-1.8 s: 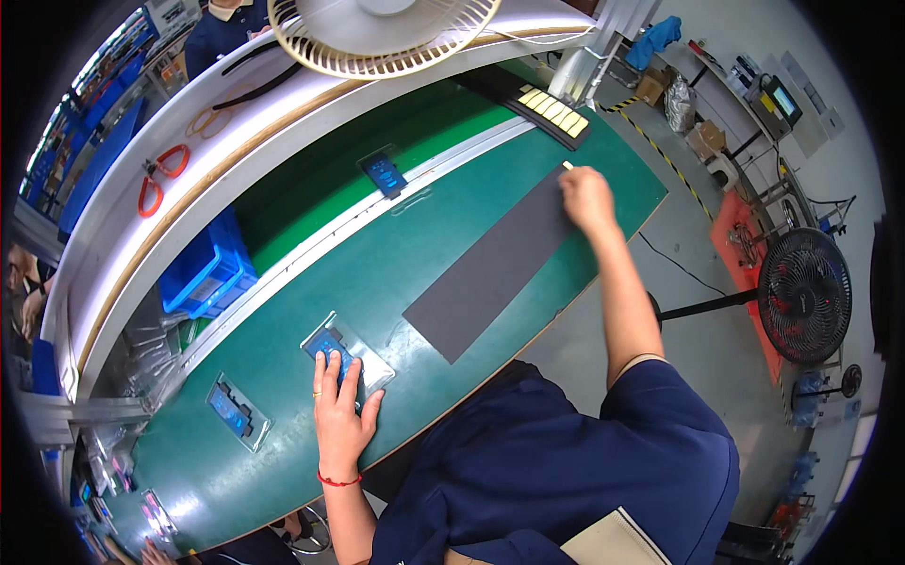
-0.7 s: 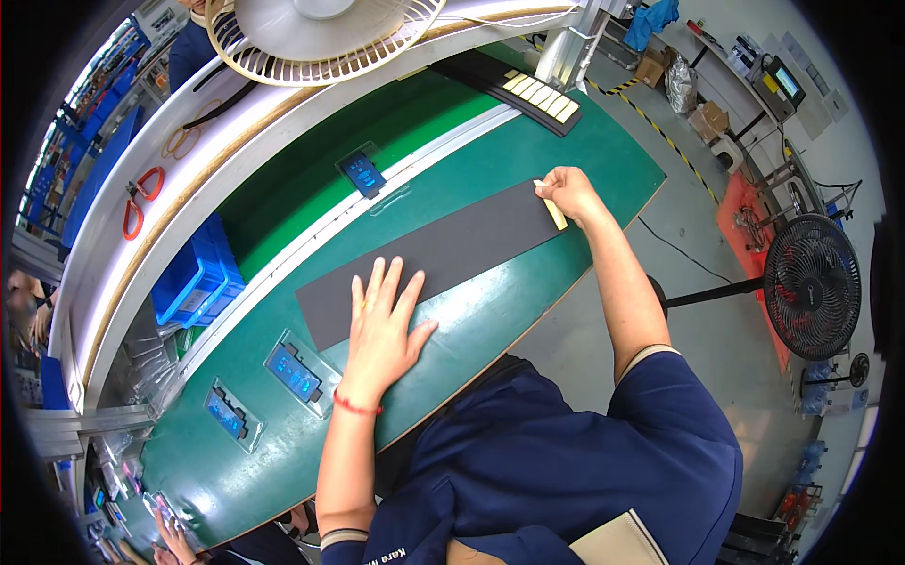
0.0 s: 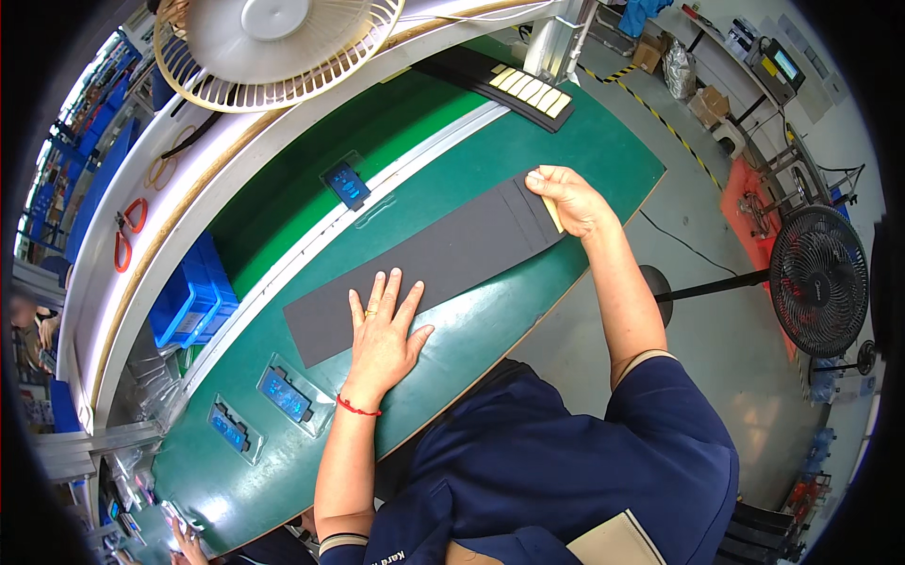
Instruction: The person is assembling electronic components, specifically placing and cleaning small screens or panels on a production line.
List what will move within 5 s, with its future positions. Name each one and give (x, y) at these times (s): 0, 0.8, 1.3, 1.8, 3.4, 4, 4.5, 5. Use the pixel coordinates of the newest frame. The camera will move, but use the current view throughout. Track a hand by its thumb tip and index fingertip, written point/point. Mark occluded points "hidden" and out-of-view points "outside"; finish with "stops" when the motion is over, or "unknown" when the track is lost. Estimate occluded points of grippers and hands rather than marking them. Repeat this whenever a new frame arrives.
long dark gray foam sheet: (424, 268) (425, 271) (428, 264) (420, 278) (360, 316) (360, 316) (360, 316) (367, 313)
left hand: (430, 330)/(420, 286) (432, 329)/(425, 285) (433, 327)/(428, 284) (458, 310)/(449, 272) (333, 428)/(309, 407) (340, 420)/(311, 394) stops
right hand: (527, 178)/(519, 178) (539, 200)/(518, 194) (548, 196)/(533, 190) (560, 179)/(560, 170) (475, 165)/(464, 163) (313, 367)/(309, 366) (317, 374)/(310, 370) (334, 338)/(327, 325)

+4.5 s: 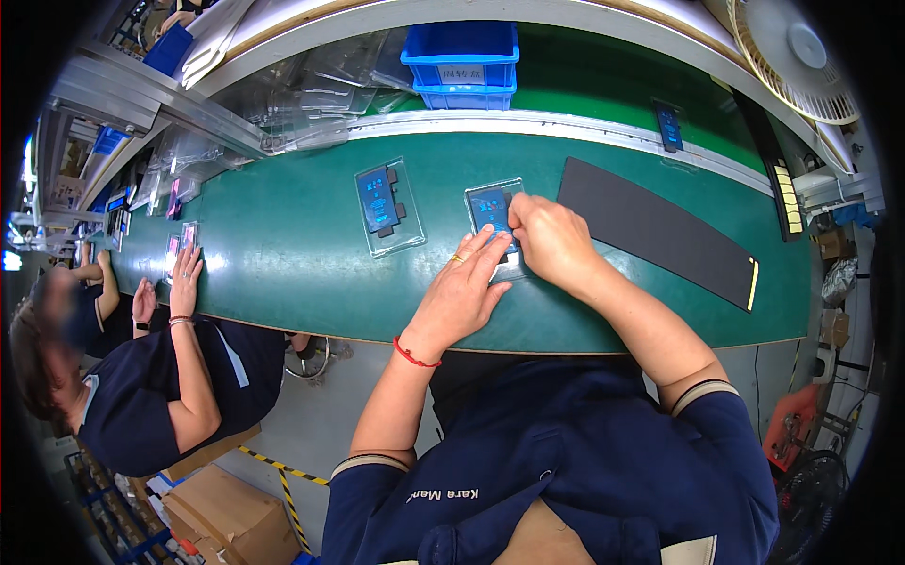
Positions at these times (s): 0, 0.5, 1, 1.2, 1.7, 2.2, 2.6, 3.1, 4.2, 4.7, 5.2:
clear tray with blue-screen panel: (502, 227) (501, 227) (445, 214) stops
clear tray with blue-screen panel: (669, 134) (669, 134) (669, 134) (669, 131) (617, 141) (525, 232) (518, 239) (522, 240) (517, 240) (513, 238) (508, 236)
long dark gray foam sheet: (665, 230) (674, 236) (678, 239) (673, 245) (712, 274) (686, 238) (658, 228) (675, 231) (692, 232) stops
left hand: (507, 286)/(508, 236) (501, 281)/(504, 237) (594, 211)/(602, 172) (661, 182)/(670, 152) (597, 178)/(607, 154) (501, 288)/(507, 259) (512, 296)/(514, 253) (529, 298)/(538, 256) (533, 294)/(525, 246) unknown
right hand: (522, 230)/(521, 221) (583, 219)/(593, 204) (735, 264)/(754, 254) (676, 274)/(702, 234) (732, 296)/(745, 265) (704, 260)/(717, 226) (754, 245)/(753, 231) (767, 245)/(769, 238) (529, 198)/(522, 194) (530, 216)/(536, 210) (680, 199)/(675, 191)

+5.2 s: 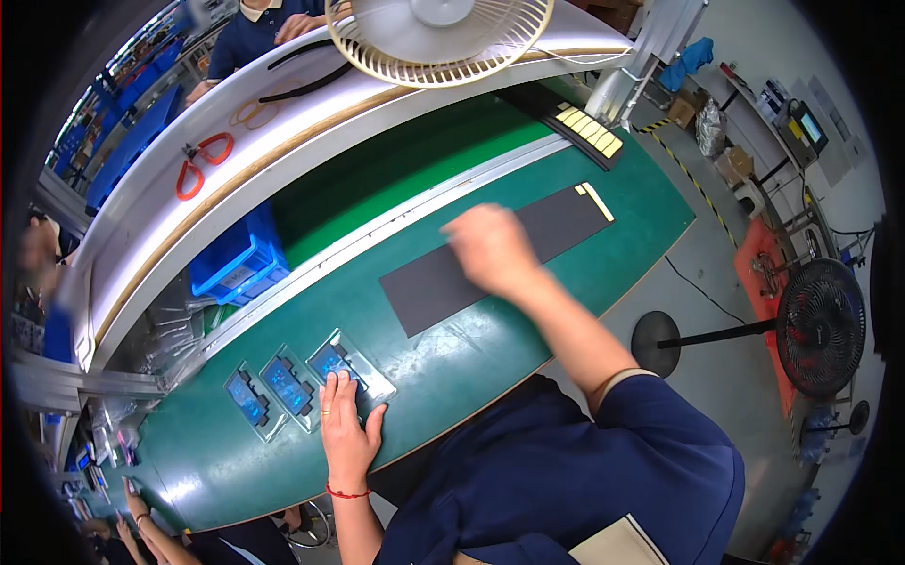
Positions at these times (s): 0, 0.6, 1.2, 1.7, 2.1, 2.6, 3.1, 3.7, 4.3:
clear tray with blue-screen panel: (349, 370) (352, 367) (355, 369) (351, 370) (353, 371) (332, 368) (277, 404) stops
long dark gray foam sheet: (495, 260) (516, 242) stops
left hand: (380, 407)/(353, 383) (390, 400)/(357, 375) (396, 398)/(360, 371) (395, 399)/(356, 372) (396, 398)/(360, 371) (375, 394)/(349, 372) outside outside (353, 365)/(272, 348)
right hand: (465, 238)/(458, 234) (607, 189)/(605, 185) (369, 346)/(355, 345) (368, 356)/(362, 351) (376, 359)/(366, 350) (384, 377)/(375, 361) (377, 384)/(366, 355) (358, 230)/(360, 216) (368, 310)/(356, 280)

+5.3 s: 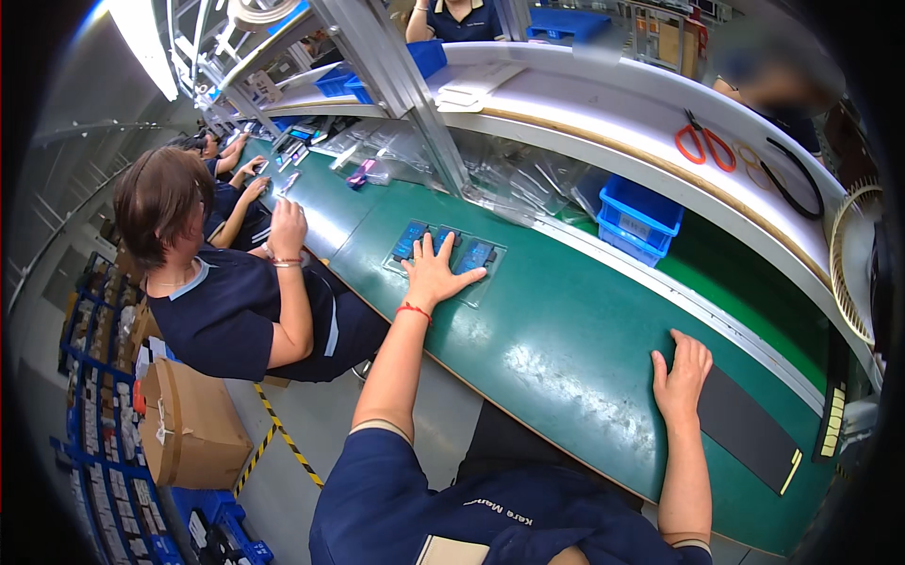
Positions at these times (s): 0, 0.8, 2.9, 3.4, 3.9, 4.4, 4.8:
clear tray with blue-screen panel: (409, 244) (383, 234) hidden hidden hidden hidden hidden
clear tray with blue-screen panel: (441, 253) (341, 219) stops
clear tray with blue-screen panel: (475, 266) (360, 225) stops
left hand: (483, 275)/(448, 234) (677, 356)/(681, 346) (674, 389)/(685, 366) unknown
right hand: (659, 355)/(675, 332) (692, 338)/(697, 325) unknown

